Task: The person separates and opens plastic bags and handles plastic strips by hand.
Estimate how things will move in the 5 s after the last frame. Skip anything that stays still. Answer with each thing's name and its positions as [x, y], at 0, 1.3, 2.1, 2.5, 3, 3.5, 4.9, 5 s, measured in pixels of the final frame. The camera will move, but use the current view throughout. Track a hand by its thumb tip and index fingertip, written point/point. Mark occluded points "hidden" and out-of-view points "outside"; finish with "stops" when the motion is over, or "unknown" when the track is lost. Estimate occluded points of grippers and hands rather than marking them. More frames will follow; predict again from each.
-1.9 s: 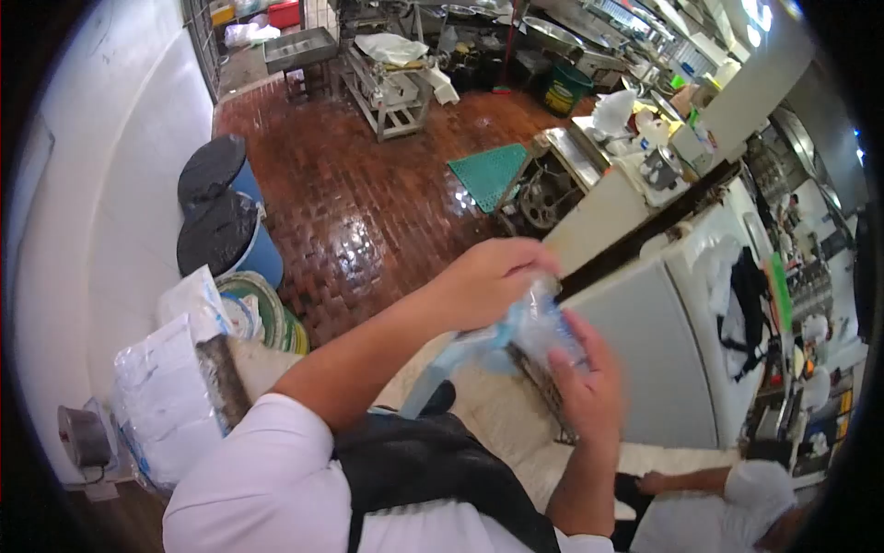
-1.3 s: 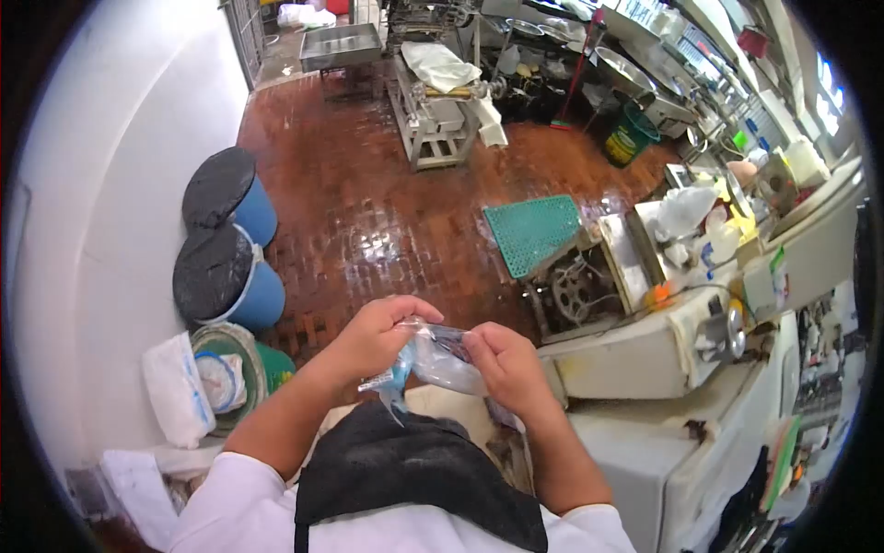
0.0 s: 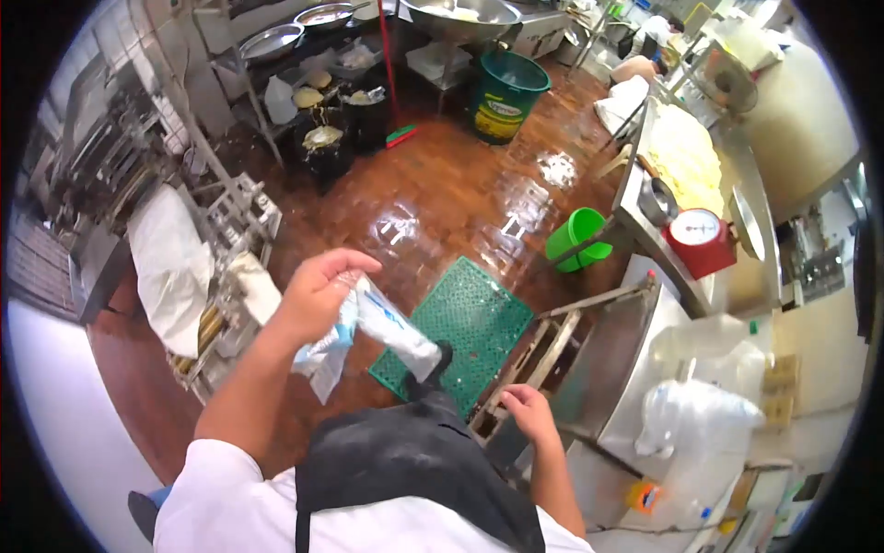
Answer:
pack of plastic bags with blue print: [394, 329] [487, 45] [511, 39] [531, 47] [583, 115] [645, 190] [679, 314] [678, 313]
bunch of light blue plastic strips: [331, 346] [453, 27] [469, 18] [499, 21] [564, 92] [630, 157] [645, 285] [643, 289]
stuffed white plastic bag: [695, 418] [695, 418] [695, 418] [695, 418] [695, 418] [695, 418] [724, 416] [748, 420]
left hand: [358, 279]/[376, 273] [479, 41]/[484, 44] [505, 36]/[510, 40] [532, 46]/[537, 50] [591, 105]/[594, 113] [655, 175]/[661, 187] [663, 280]/[665, 287] [660, 279]/[664, 287]
right hand: [502, 396]/[504, 392] [513, 86]/[515, 92] [543, 52]/[550, 50] [532, 80]/[551, 89] [557, 125]/[575, 132] [633, 212]/[648, 211] [754, 425]/[752, 443] [782, 437]/[778, 455]

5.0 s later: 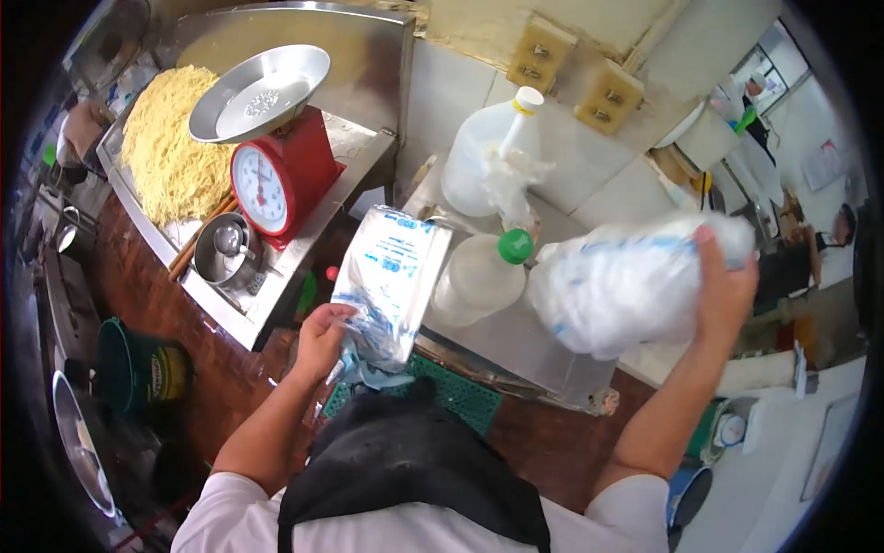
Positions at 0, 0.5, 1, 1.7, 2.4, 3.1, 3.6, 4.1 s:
pack of plastic bags with blue print: [391, 283] [386, 284] [396, 283] [404, 289] [402, 278] [414, 271] [410, 287] [397, 301]
bunch of light blue plastic strips: [365, 368] [365, 380] [358, 369] [365, 386] [364, 380] [405, 379] [372, 397] [365, 392]
stuffed white plastic bag: [633, 286] [594, 201] stops
plastic bottle with green cap: [479, 278] [479, 278] [484, 275] [553, 277] stops
left hand: [343, 326]/[353, 314] [338, 328]/[324, 296] [352, 326]/[354, 305] [369, 341]/[377, 332] [374, 345]/[360, 302] [404, 336]/[410, 325] [387, 365]/[389, 364] [347, 340]/[359, 331]
right hand: [703, 227]/[714, 226] [614, 157]/[634, 154] [482, 247]/[504, 214] [554, 311]/[601, 285] [385, 342]/[393, 332] [403, 330]/[406, 323] [416, 352]/[416, 347] [394, 390]/[387, 354]

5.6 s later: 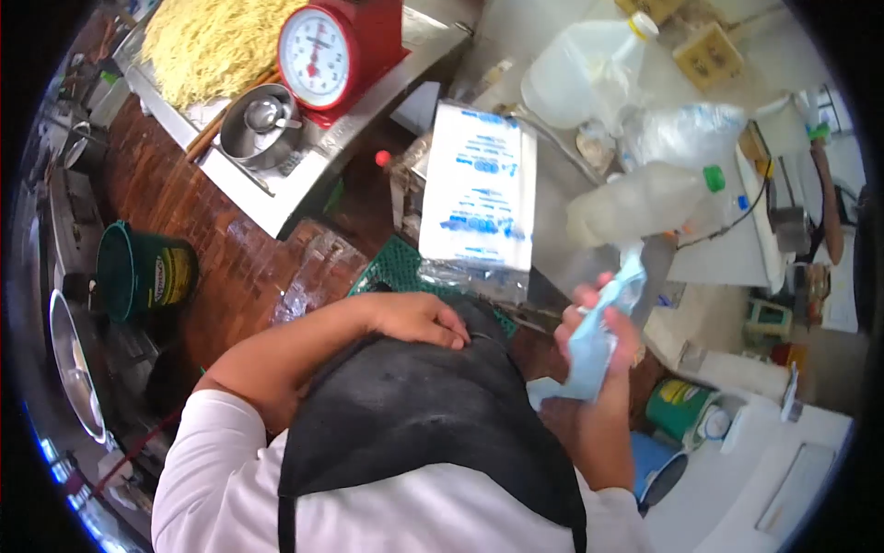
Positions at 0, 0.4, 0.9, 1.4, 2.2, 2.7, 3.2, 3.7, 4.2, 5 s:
pack of plastic bags with blue print: [479, 194] [479, 194] [479, 194] [479, 194] [479, 194] [474, 185] [484, 177] [484, 175] [485, 163] [485, 163]
bunch of light blue plastic strips: [597, 339] [547, 353] [476, 339] [455, 325] [532, 372] stops
clear plastic bag: hidden hidden hidden hidden hidden hidden hidden [519, 232] [708, 246] [761, 305]
left hand: [458, 349]/[466, 345] [467, 339]/[469, 324] [441, 294]/[442, 284] [423, 320]/[424, 310] [432, 329]/[430, 316] [480, 307]/[485, 280] [489, 252]/[489, 241] [495, 219]/[500, 168] [511, 365]/[530, 245] [648, 174]/[747, 254]
right hand: [614, 316]/[601, 276] [534, 355]/[525, 323] [462, 336]/[466, 308] [459, 334]/[460, 335] [498, 241]/[504, 220] [494, 230]/[500, 220] [494, 256]/[495, 247] [520, 233]/[518, 232] [772, 216]/[757, 176] [655, 261]/[737, 200]

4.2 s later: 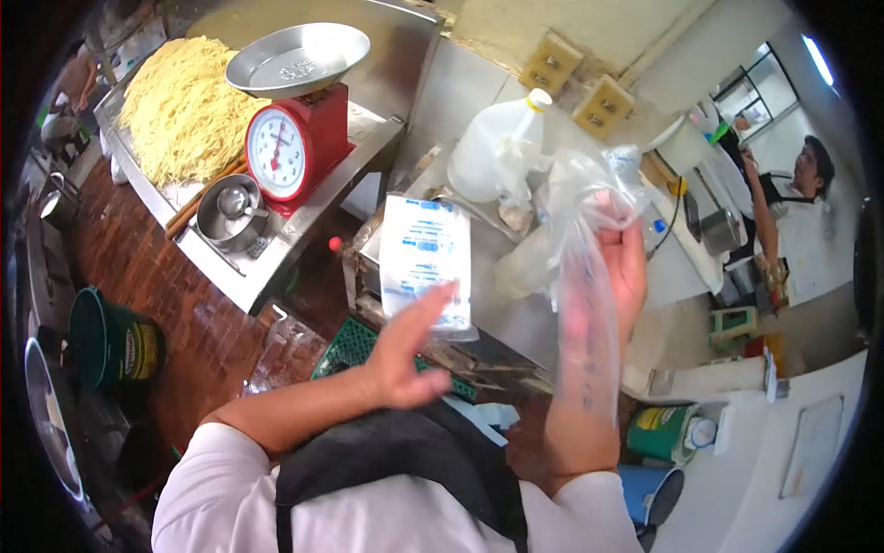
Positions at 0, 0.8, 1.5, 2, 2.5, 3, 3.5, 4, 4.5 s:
clear plastic bag: [590, 263] [622, 289] [598, 277] [580, 285] [510, 308] [481, 311] [485, 304] [565, 274] [495, 297]
left hand: [449, 386]/[448, 292] [482, 221]/[604, 255] [511, 245]/[540, 255] [467, 218]/[485, 230] [423, 231]/[437, 244] [382, 251]/[365, 213] [440, 262]/[464, 267] [498, 270]/[533, 266] [460, 250]/[472, 247]
right hand: [642, 222]/[621, 197] [529, 280]/[593, 220] [533, 270]/[574, 224] [650, 281]/[694, 263] [596, 321]/[572, 314] [545, 302]/[554, 294] [481, 276]/[491, 242] [499, 287]/[522, 234] [472, 315]/[480, 259]

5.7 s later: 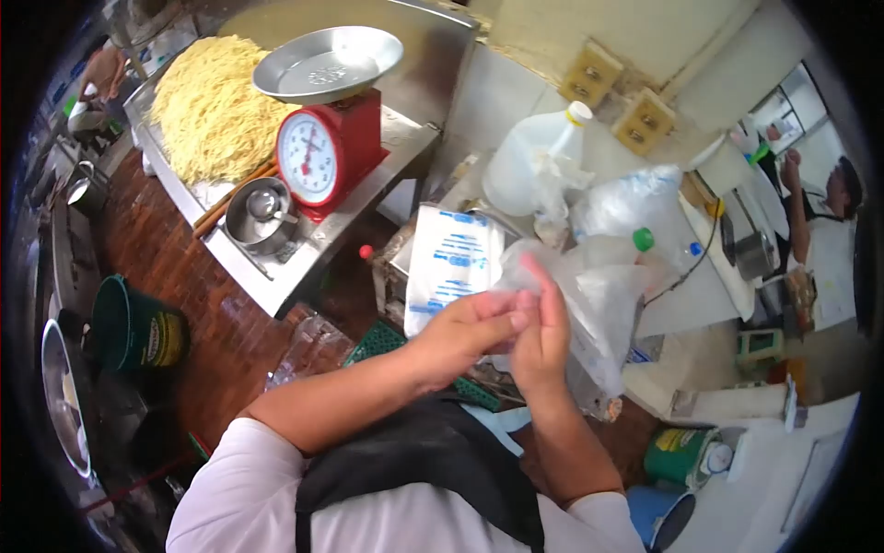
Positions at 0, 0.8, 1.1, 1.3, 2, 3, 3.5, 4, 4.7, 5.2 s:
bunch of light blue plastic strips: [500, 423] [500, 423] [500, 423] [500, 423] [510, 419] [514, 366] [515, 353] [522, 355] [511, 362] [545, 370]
clear plastic bag: [583, 304] [663, 308] [602, 267] [579, 275] [591, 280] stops
left hand: [526, 320]/[540, 311] [610, 236]/[630, 258] [558, 240]/[565, 244] [525, 260]/[521, 260] [514, 403]/[530, 385] [517, 375]/[524, 374] [513, 359]/[516, 356] [514, 375]/[519, 365] [497, 377]/[496, 365] [545, 362]/[562, 335]
right hand: [532, 299]/[536, 266] [717, 326]/[699, 313] [623, 278]/[616, 272] [588, 299]/[586, 295] [539, 401]/[533, 399] [595, 345]/[602, 334] [516, 394]/[525, 373] [514, 396]/[528, 388] [570, 374]/[582, 374] [614, 296]/[622, 290]

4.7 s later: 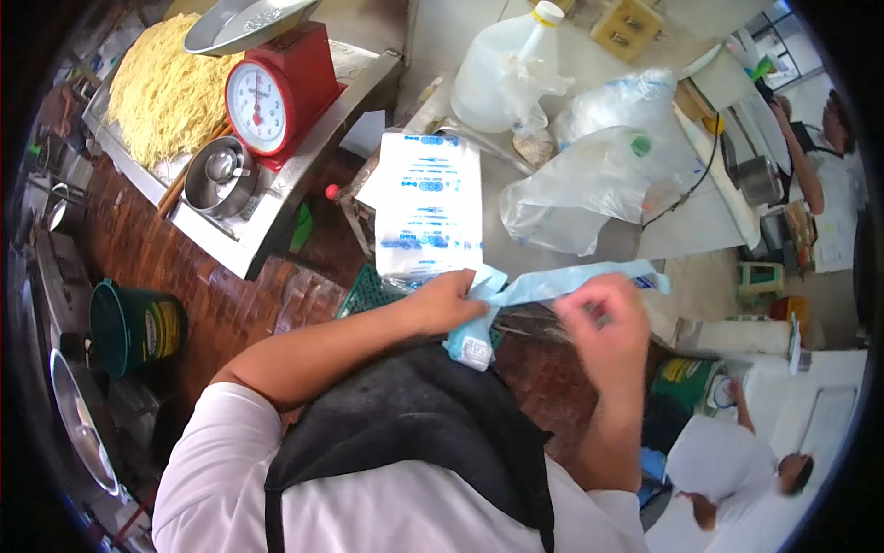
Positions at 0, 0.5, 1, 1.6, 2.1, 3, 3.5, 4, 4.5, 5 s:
pack of plastic bags with blue print: [430, 207] [430, 207] [430, 207] [430, 207] [430, 207] [430, 207] [413, 193] [406, 195] [367, 200] [367, 200]
bunch of light blue plastic strips: [504, 293] [552, 301] [553, 279] [511, 324] [536, 292] [416, 313] [448, 305] [441, 307] [446, 324] [453, 350]
clear plastic bag: [580, 192] [583, 193] [593, 171] [579, 194] [596, 171] [558, 192] stops
clear plastic bag: hidden hidden hidden hidden hidden hidden hidden [428, 263] [485, 199] [409, 144]
left hand: [483, 312]/[482, 298] [533, 291]/[552, 258] [576, 271]/[571, 206] [534, 291]/[547, 244] [565, 252]/[567, 205] [410, 291]/[406, 263] [410, 265]/[406, 260] [409, 266]/[406, 215] [392, 286]/[386, 220] [433, 300]/[430, 256]
right hand: [563, 305]/[577, 305] [609, 211]/[618, 204] [616, 199]/[624, 198] [634, 209]/[624, 210] [605, 208]/[609, 209] [442, 289]/[442, 263] [425, 262]/[435, 261] [432, 251]/[437, 250] [577, 109]/[560, 100] [459, 63]/[465, 63]

